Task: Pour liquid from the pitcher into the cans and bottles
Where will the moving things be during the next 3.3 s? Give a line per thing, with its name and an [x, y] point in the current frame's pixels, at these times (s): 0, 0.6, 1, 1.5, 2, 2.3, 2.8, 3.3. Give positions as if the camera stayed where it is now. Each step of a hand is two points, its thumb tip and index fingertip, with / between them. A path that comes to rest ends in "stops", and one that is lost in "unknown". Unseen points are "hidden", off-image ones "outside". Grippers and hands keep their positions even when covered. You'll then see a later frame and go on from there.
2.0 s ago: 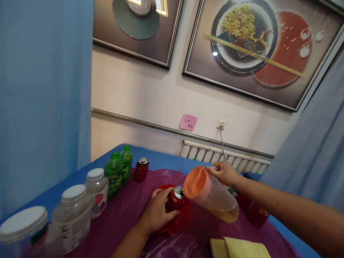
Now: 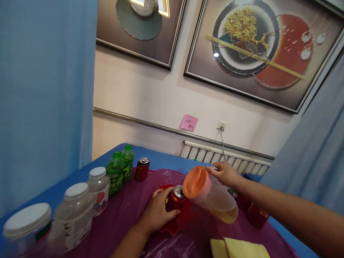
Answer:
clear pitcher with orange lid: [210, 194] [210, 195] [210, 195] [210, 195] [210, 195] [210, 196] [208, 194] [218, 197]
left hand: [175, 213]/[175, 189] [175, 213]/[175, 189] [176, 213]/[175, 189] [175, 213]/[175, 189] [175, 213]/[175, 189] [175, 213]/[175, 189] [175, 207]/[174, 185] [179, 200]/[174, 183]
right hand: [205, 168]/[217, 175] [205, 168]/[216, 176] [204, 168]/[216, 176] [205, 169]/[216, 176] [204, 169]/[216, 177] [205, 169]/[217, 177] [224, 173]/[229, 187] [241, 182]/[238, 194]

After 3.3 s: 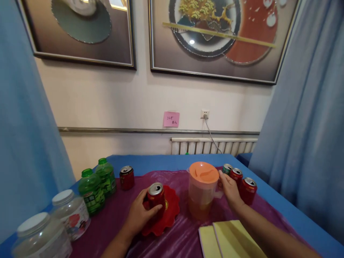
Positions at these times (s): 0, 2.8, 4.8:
red can with silver top: [156, 199] [265, 201] [264, 206]
red can with black rim: [127, 178] [127, 178] [147, 181]
left hand: [160, 204]/[155, 188] outside/[225, 251] [151, 179]/[146, 169]
right hand: [219, 171]/[219, 182] [261, 207]/[272, 200] [181, 237]/[182, 216]

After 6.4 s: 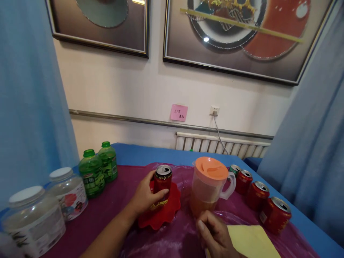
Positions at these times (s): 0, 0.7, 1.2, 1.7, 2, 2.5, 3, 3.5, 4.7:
clear pitcher with orange lid: [208, 187] [210, 187] [201, 180] [199, 181] [202, 184] [204, 189] [197, 186] [201, 182] [200, 181]
red can with black rim: [162, 184] [165, 186] [164, 186] [163, 188] [164, 191] [165, 194] [164, 193] stops
left hand: [166, 189]/[162, 171] [167, 196]/[165, 175] [165, 196]/[163, 175] [165, 201]/[163, 177] [167, 204]/[165, 181] [168, 209]/[168, 185] [167, 207]/[166, 185] stops
right hand: [199, 223]/[201, 236] [229, 173]/[226, 179] [215, 157]/[221, 170] [208, 155]/[213, 164] [206, 157]/[212, 165] [204, 160]/[210, 168] [202, 157]/[210, 169] [198, 150]/[212, 160] [193, 150]/[208, 159]

